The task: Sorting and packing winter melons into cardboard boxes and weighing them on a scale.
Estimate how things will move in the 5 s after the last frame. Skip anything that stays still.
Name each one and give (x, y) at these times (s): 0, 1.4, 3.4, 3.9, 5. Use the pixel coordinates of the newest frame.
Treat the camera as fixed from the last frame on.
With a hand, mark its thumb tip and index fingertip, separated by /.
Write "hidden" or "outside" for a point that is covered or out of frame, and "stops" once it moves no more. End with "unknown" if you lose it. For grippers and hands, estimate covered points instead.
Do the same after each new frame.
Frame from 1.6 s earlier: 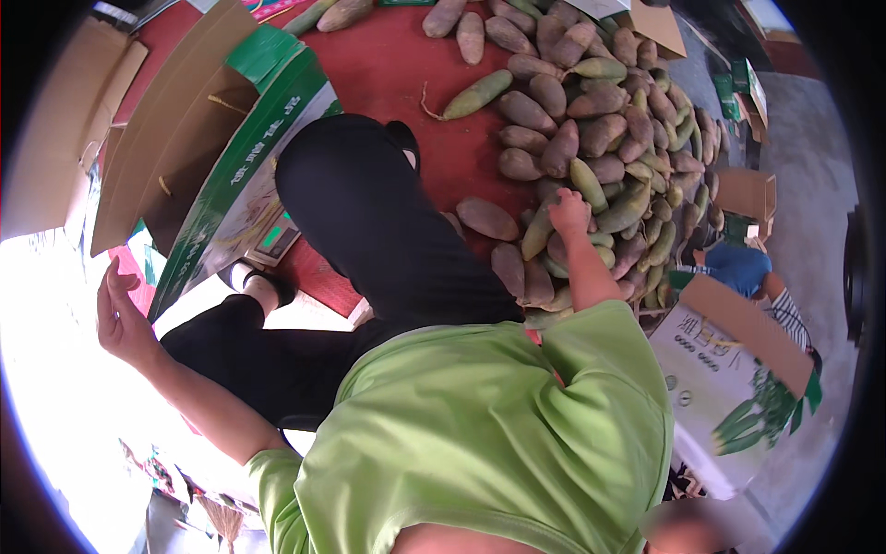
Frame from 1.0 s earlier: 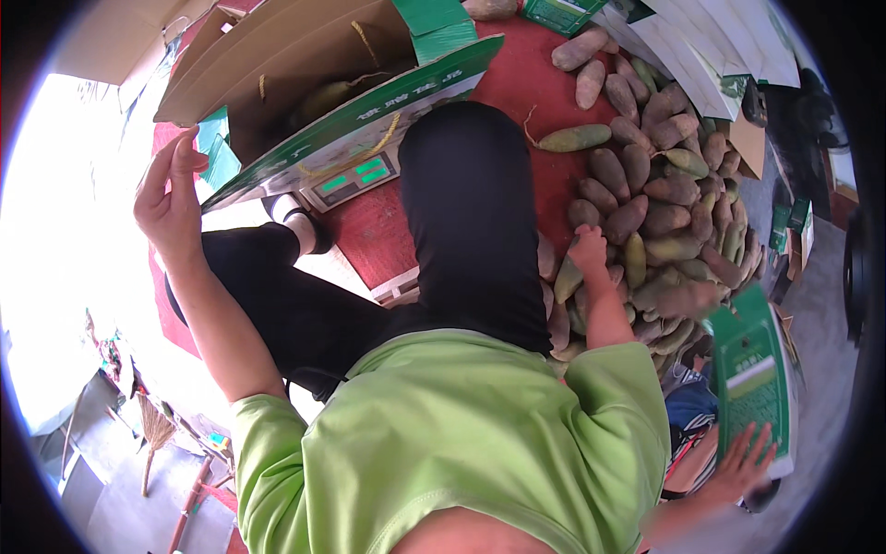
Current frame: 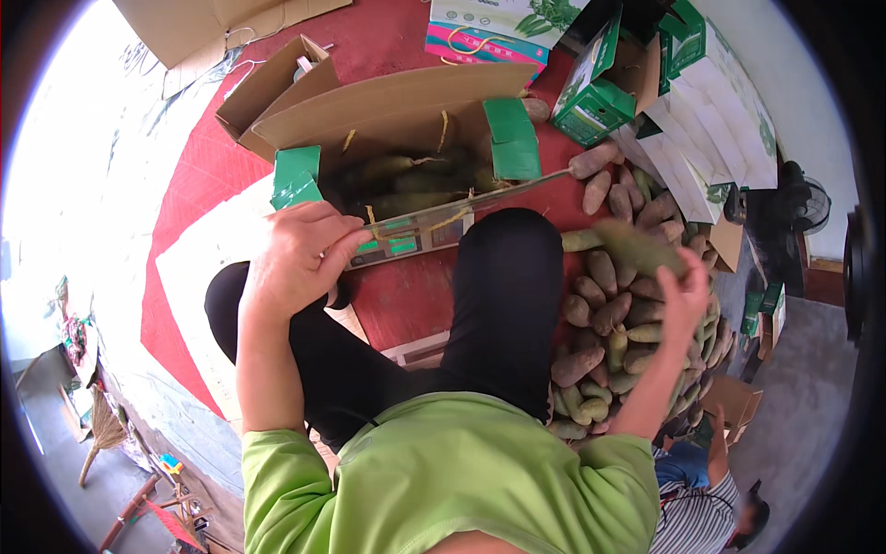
green and white carton with green flaps: (408, 166) (408, 166) (435, 162) (455, 147) (193, 222)
olive-green oblong vegetable: (640, 247) (418, 174) (418, 174) hidden hidden
left hand: (363, 235)/(356, 228) (291, 184)/(297, 175) (386, 219)/(391, 183) (379, 210)/(377, 201) (169, 293)/(161, 293)
right hand: (663, 272)/(680, 252) (590, 115)/(583, 114) (564, 108)/(554, 112) (530, 95)/(551, 80) (201, 86)/(210, 74)

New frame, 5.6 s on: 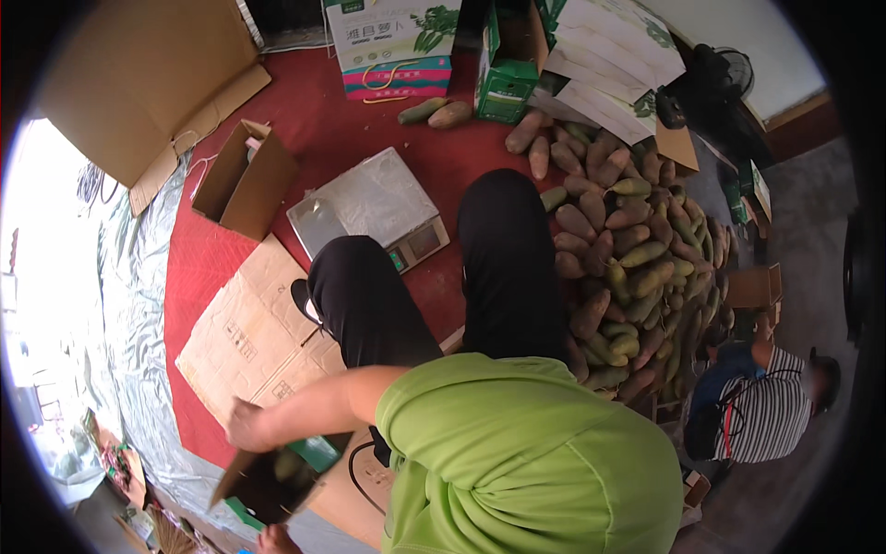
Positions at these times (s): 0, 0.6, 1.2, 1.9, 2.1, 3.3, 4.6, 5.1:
green and white carton with green flaps: (277, 478) (343, 459) hidden hidden hidden hidden hidden hidden
white and green printed carton with yellow handles: (616, 48) (616, 48) (616, 48) (665, 28) (663, 25) (630, 9) (617, 7) (694, 14)
left hand: (284, 527)/(285, 528) (278, 424)/(275, 414) (414, 226)/(421, 221) (366, 233)/(370, 231) (367, 236)/(373, 232) (371, 233)/(375, 227) (370, 239)/(372, 235) (363, 247)/(367, 241)
right hand: (256, 441)/(249, 429) (299, 187)/(301, 188) (621, 132)/(621, 132) (664, 73)/(683, 80) (662, 72)/(675, 72) (619, 30)/(632, 45) (644, 41)/(635, 47) (669, 57)/(677, 55)

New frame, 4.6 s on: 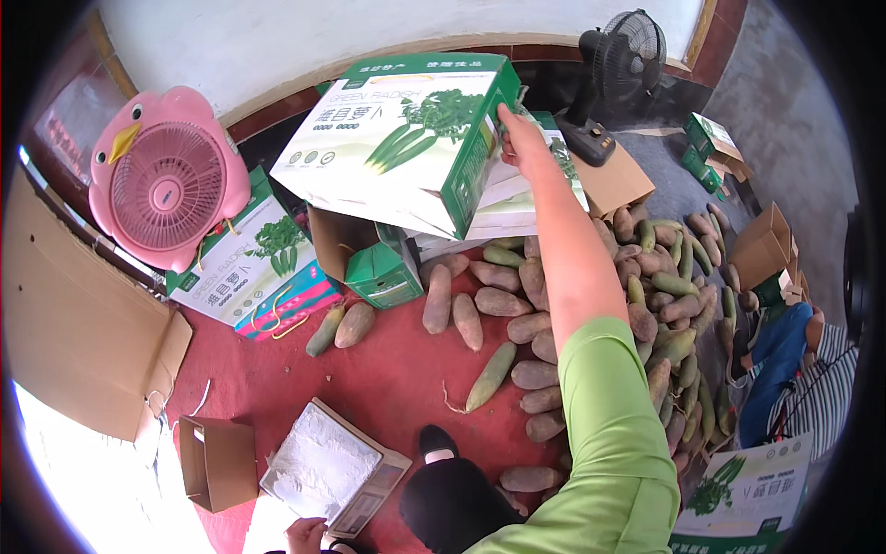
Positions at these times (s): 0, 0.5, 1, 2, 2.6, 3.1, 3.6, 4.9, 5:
white and green printed carton with yellow handles: (401, 138) (425, 194) (226, 471) (282, 479) (284, 476) (288, 489) (277, 492) (268, 475) (274, 481)
long green vegetable: hidden hidden hidden hidden (564, 457) (569, 446) (490, 433) hidden hidden
left hand: (321, 526)/(323, 518) (316, 542)/(317, 536) (237, 551)/(208, 535) (279, 550)/(278, 543) outside/(282, 546) outside/(291, 545) outside/(275, 544) (281, 551)/(282, 541) (282, 551)/(282, 541)
right hand: (503, 107)/(499, 121) (530, 191)/(546, 163) (432, 505)/(429, 509) (430, 446)/(420, 436) (560, 464)/(570, 466) (551, 466)/(578, 460) (505, 454)/(510, 428) (314, 465)/(312, 459) (292, 486)/(279, 476)

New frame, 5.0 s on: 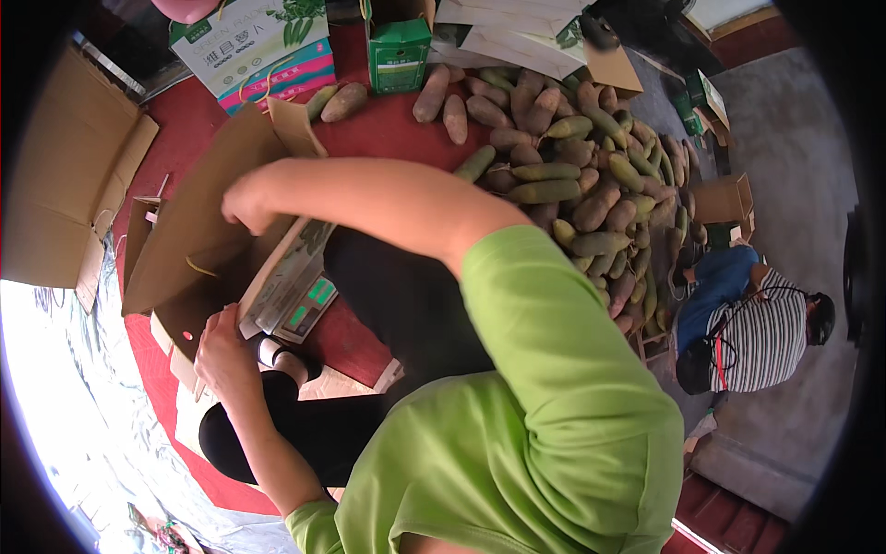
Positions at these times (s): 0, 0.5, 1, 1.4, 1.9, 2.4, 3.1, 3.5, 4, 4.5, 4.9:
white and green printed carton with yellow handles: (233, 238) (245, 231) (248, 225) (237, 236) (230, 246) (224, 248) (241, 222) (245, 228) (236, 225) (229, 232) (228, 242)
green vegetable with a thin root: hidden (568, 272) (568, 269) (556, 277) (488, 199) (212, 218) hidden hidden hidden hidden hidden
tapered pale green vegetable: (598, 244) (598, 244) (598, 244) (598, 244) (598, 244) (598, 244) (598, 244) (599, 243) (598, 244) (573, 224) (413, 81)
left hand: (233, 319)/(234, 306) (228, 317)/(229, 299) (222, 313)/(223, 297) (231, 315)/(231, 301) (250, 327)/(247, 307) (249, 321)/(248, 303) (229, 315)/(229, 297) (224, 316)/(223, 302) (236, 322)/(233, 304) (249, 325)/(243, 304) (249, 320)/(246, 304)
right hand: (258, 231)/(243, 225) (533, 171)/(533, 161) (574, 267)/(580, 272) (558, 264)/(562, 273) (509, 235)/(505, 203) (294, 179)/(245, 162) (419, 137)/(418, 125) (595, 236)/(609, 248) (591, 232)/(588, 243) (561, 233)/(565, 230) (455, 143)/(445, 82)

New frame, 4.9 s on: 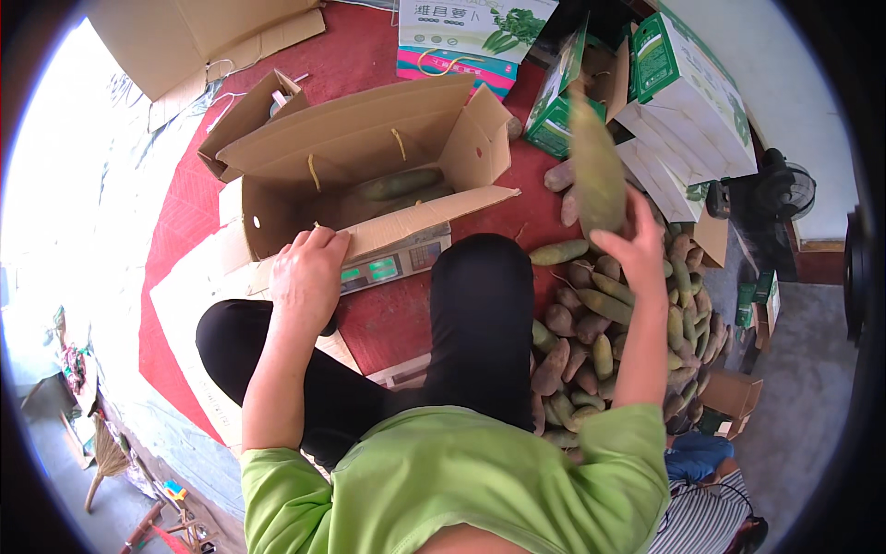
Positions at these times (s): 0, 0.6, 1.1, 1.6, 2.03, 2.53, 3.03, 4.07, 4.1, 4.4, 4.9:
white and green printed carton with yellow handles: (367, 177) (366, 178) (363, 190) (379, 181) (386, 172) (380, 168) (373, 176) (354, 194) (353, 194) (352, 195) (345, 192)
tapered pale green vegetable: (597, 166) hidden hidden hidden (364, 192) stops
long yellow-green vegetable with a root: (606, 306) (606, 306) (606, 306) (606, 306) (615, 311) (612, 317) (601, 312) (505, 167) (464, 170) (331, 192) (367, 201)
left hand: (338, 254)/(343, 239) (339, 247)/(347, 235) (322, 239)/(330, 224) (315, 240)/(325, 223) (309, 246)/(322, 227) (318, 249)/(328, 230) (330, 254)/(336, 235) (351, 280)/(351, 252) stops
right hand: (599, 234)/(616, 183) (385, 186)/(381, 178) (364, 170)/(363, 146) (598, 292)/(598, 291) (585, 298)/(585, 293) (580, 299)/(580, 293) (563, 312)/(565, 310) (619, 138)/(591, 141) (566, 117)/(541, 128) (346, 157)/(350, 165) (405, 185)/(412, 175)

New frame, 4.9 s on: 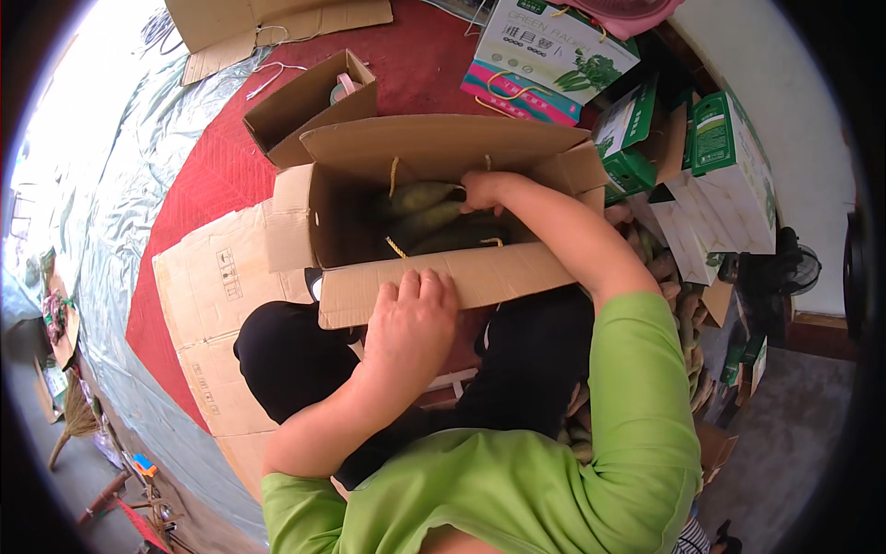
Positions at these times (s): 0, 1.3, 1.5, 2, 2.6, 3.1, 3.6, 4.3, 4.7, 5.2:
white and green printed carton with yellow handles: (436, 215) (431, 217) (443, 215) (477, 211) (482, 217) (486, 206) (483, 211) (466, 214) (461, 218) (470, 212)
long yellow-green vegetable with a root: (429, 219) (404, 235) (424, 236) (424, 236) (424, 236) (424, 236) (424, 236) (424, 236) hidden hidden
yellow-green oblong vegetable: (607, 396) (607, 396) (607, 396) (607, 396) (607, 396) (613, 384) (611, 395) (698, 284) (567, 203) hidden
left hand: (434, 312)/(435, 278) (437, 319)/(437, 278) (431, 309)/(438, 271) (422, 271)/(428, 246) (409, 263)/(414, 237) (420, 279)/(424, 257) (440, 297)/(446, 279) (435, 298)/(445, 274) (441, 294)/(448, 273) (427, 283)/(439, 263)
right hand: (465, 208)/(471, 198) (420, 245)/(425, 236) (440, 226)/(442, 212) (637, 224)/(628, 205) (557, 408)/(561, 409) (604, 386)/(614, 374) (598, 399)/(610, 385) (728, 302)/(741, 281) (548, 192)/(560, 146) (438, 205)/(433, 181)

